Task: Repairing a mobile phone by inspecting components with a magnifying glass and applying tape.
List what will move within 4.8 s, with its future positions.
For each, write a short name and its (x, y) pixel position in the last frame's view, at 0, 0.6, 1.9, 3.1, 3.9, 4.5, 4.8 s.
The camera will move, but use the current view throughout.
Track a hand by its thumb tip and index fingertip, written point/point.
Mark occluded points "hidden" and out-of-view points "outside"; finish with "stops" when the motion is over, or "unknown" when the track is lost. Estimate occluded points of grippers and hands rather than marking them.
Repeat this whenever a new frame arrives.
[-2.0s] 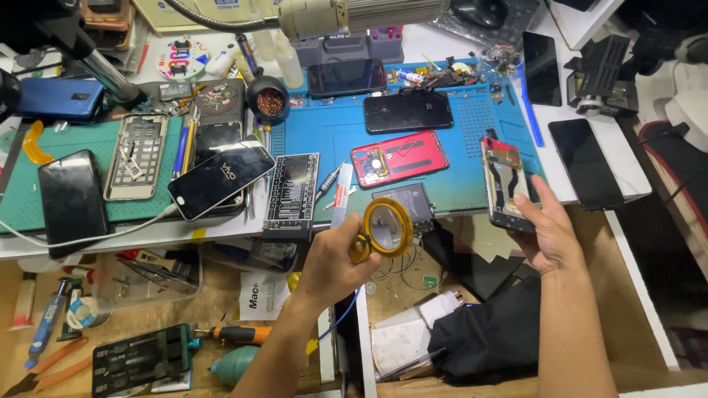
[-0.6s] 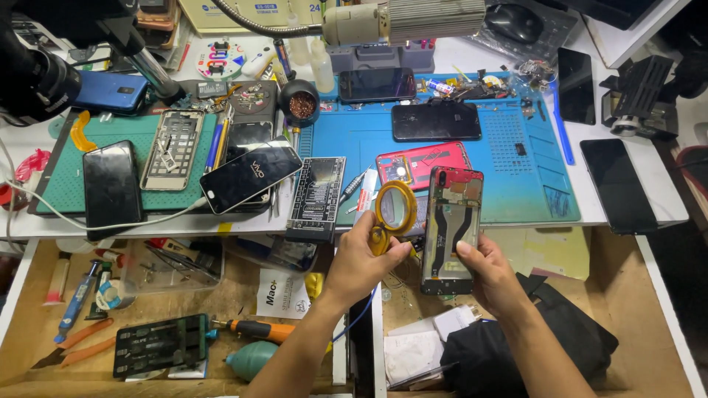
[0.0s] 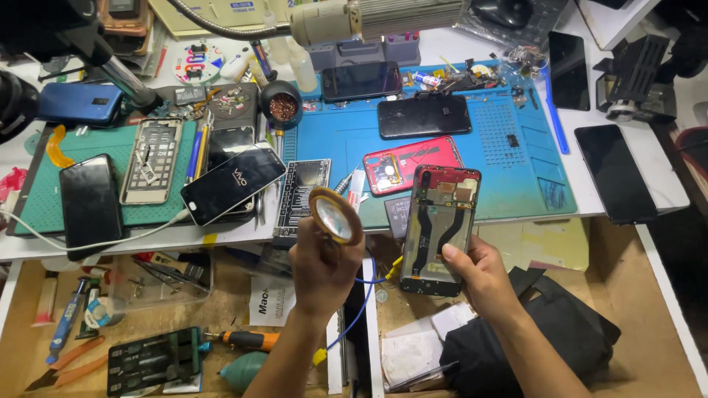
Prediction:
yellow magnifying glass: (334, 217) (420, 227) (434, 239) (388, 214) (360, 204) (385, 228) (367, 215)
opened red phone with exposed flex cables: (439, 230) (423, 242) (426, 245) (445, 225) (519, 205) stops
narrow black connector board with yellow plug and blue cable: (398, 262) hidden hidden hidden (410, 221) (426, 254) (429, 247)
left hand: (361, 239)/(336, 231) (402, 255)/(385, 230) (400, 252)/(400, 241) (411, 268)/(393, 253) (390, 251)/(375, 233) (394, 275)/(384, 257) (376, 245)/(349, 233)
right hand: (441, 245)/(438, 245) (428, 262)/(421, 261) (437, 268)/(433, 271) (448, 237)/(448, 248) (526, 216)/(553, 207) (480, 237)/(441, 215) (456, 242)/(412, 233)

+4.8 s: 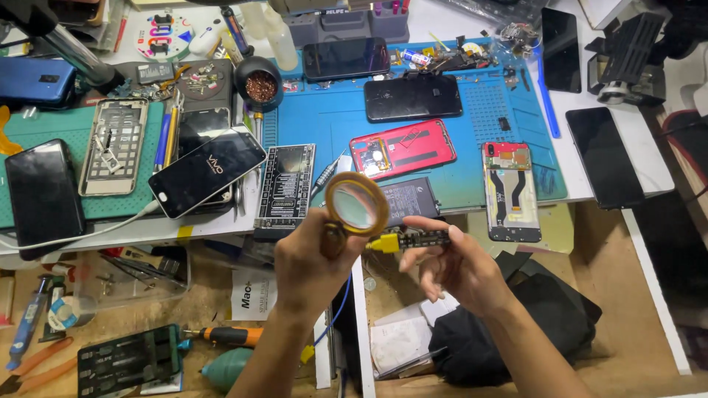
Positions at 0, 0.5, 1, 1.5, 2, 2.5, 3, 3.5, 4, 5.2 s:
yellow magnifying glass: (356, 205) (408, 240) (439, 250) (444, 260) (446, 260) (446, 258) (447, 258) (452, 259) (452, 257) (461, 273)
narrow black connector board with yellow plug and blue cable: (423, 238) (420, 234) (418, 230) (433, 227) (435, 226) (435, 227) (435, 227) (433, 228) (431, 231) (432, 239)
left hand: (367, 237)/(338, 224) (389, 273)/(357, 233) (412, 273)/(403, 243) (414, 278)/(405, 253) (417, 279)/(409, 254) (418, 278)/(408, 251) (420, 278)/(410, 251) (425, 280)/(415, 252) (425, 279)/(414, 250) (430, 288)/(419, 255)
right hand: (451, 231)/(404, 223) (453, 238)/(410, 230) (462, 228)/(410, 223) (466, 224)/(414, 217) (468, 222)/(415, 215) (468, 223)/(415, 217) (469, 223)/(414, 217) (469, 223)/(412, 218) (464, 226)/(409, 221) (470, 233)/(412, 233)

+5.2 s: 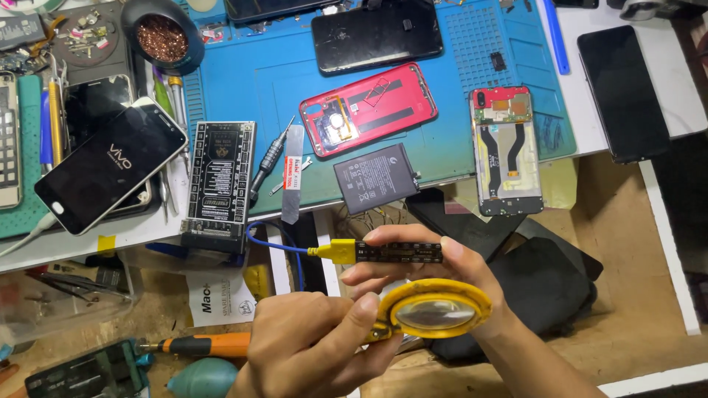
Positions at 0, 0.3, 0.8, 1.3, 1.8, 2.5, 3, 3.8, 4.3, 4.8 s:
yellow magnifying glass: (436, 310) (440, 313) (442, 331) (442, 333) (441, 331) (442, 320) (430, 306) (424, 302) (418, 302) (417, 302)
narrow black connector board with yellow plug and blue cable: (398, 252) (400, 260) (405, 257) (405, 255) (403, 254) (400, 255) (418, 236) (417, 234) (419, 234) (425, 233)
left hand: (396, 323)/(372, 297) (403, 330)/(376, 301) (396, 342)/(376, 313) (395, 344)/(377, 314) (397, 343)/(376, 314) (400, 338)/(377, 307) (392, 324)/(368, 300) (386, 318)/(360, 296) stops
right hand: (449, 244)/(372, 243) (451, 253)/(374, 250) (455, 248)/(380, 248) (455, 246)/(380, 246) (455, 245)/(380, 245) (451, 249)/(374, 246) (467, 229)/(393, 227) (465, 227)/(391, 223) (467, 224)/(393, 223) (474, 219)/(398, 221)

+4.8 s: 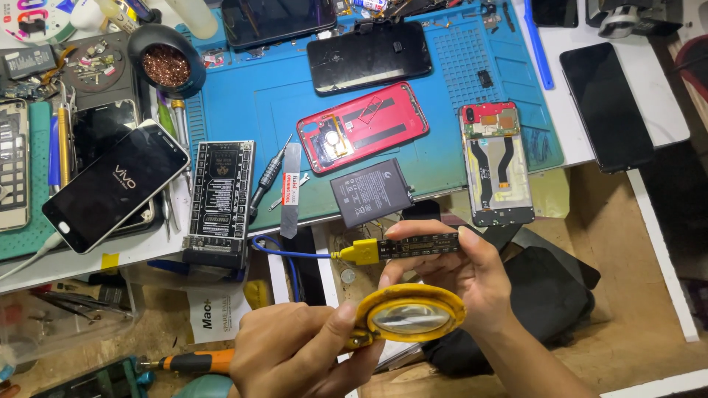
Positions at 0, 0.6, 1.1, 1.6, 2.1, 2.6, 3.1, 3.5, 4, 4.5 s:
narrow black connector board with yellow plug and blue cable: (418, 245) (423, 245) (429, 243) (425, 247) (421, 249) (417, 253) (410, 257) (405, 260) (399, 262) (393, 265)
left hand: (377, 331)/(350, 308) (378, 333)/(351, 309) (375, 330)/(347, 307) (372, 327)/(343, 304) (372, 325)/(340, 301) (376, 330)/(346, 304) (379, 323)/(351, 303) (380, 323)/(354, 303) (384, 321)/(357, 299) (389, 319)/(360, 297)
right hand: (464, 231)/(393, 234) (467, 230)/(396, 233) (473, 228)/(404, 231) (470, 231)/(399, 233) (465, 233)/(398, 234) (463, 237)/(400, 233) (454, 242)/(386, 238) (450, 245)/(381, 240) (444, 247)/(373, 243) (437, 248)/(367, 247)

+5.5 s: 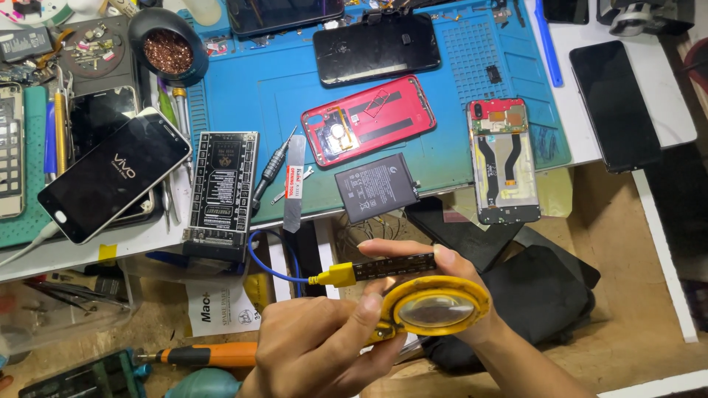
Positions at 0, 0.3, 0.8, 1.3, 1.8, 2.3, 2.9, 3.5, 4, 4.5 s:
yellow magnifying glass: (436, 306) outside (352, 308) (134, 319) (261, 248) outside (308, 221) (227, 212) (276, 208) (309, 196)
narrow black connector board with yellow plug and blue cable: (394, 265) (403, 257) (335, 292) (261, 330) stops
large black battery activation board: (221, 195) (221, 195) (221, 195) (221, 195) (219, 198) (364, 251) (400, 155) (368, 200) (405, 165) (423, 149)
left hand: (403, 321)/(376, 294) (383, 366)/(355, 317) (295, 347)/(267, 361) (135, 379)/(85, 386) (225, 268)/(215, 274) (314, 392)/(300, 397) (384, 243)/(365, 229) (323, 225)/(296, 248) (345, 223)/(342, 244) (331, 246)/(290, 210)
right hand: (438, 250)/(366, 248) (442, 246)/(371, 243) (419, 281)/(358, 250) (438, 250)/(368, 250) (448, 225)/(383, 223) (486, 228)/(378, 264) (460, 224)/(413, 214) (441, 252)/(416, 232) (454, 206)/(432, 192) (457, 208)/(438, 178)

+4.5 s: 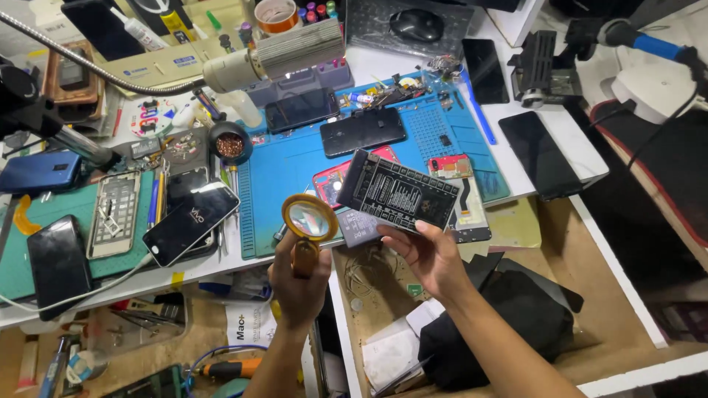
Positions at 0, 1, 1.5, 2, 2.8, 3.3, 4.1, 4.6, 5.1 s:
yellow magnifying glass: (310, 218) (310, 229) (313, 234) (260, 238) (378, 242) (379, 243) (381, 247) (246, 266) (363, 244)
large black battery activation board: (398, 193) (346, 285) (350, 286) (378, 215) (393, 195) (394, 195) (396, 196) (368, 237) (392, 206)
left hand: (325, 251)/(298, 227) (342, 268)/(313, 272) (346, 272)/(319, 275) (281, 259)/(248, 232) (362, 267)/(350, 244) (362, 268)/(351, 245) (367, 274)/(343, 248) (297, 260)/(274, 241) (357, 272)/(335, 243)
right hand: (419, 228)/(405, 209) (367, 282)/(364, 283) (372, 285)/(366, 282) (409, 236)/(401, 225) (419, 227)/(420, 205) (421, 226)/(422, 203) (423, 228)/(428, 201) (404, 246)/(396, 234) (418, 226)/(418, 209)

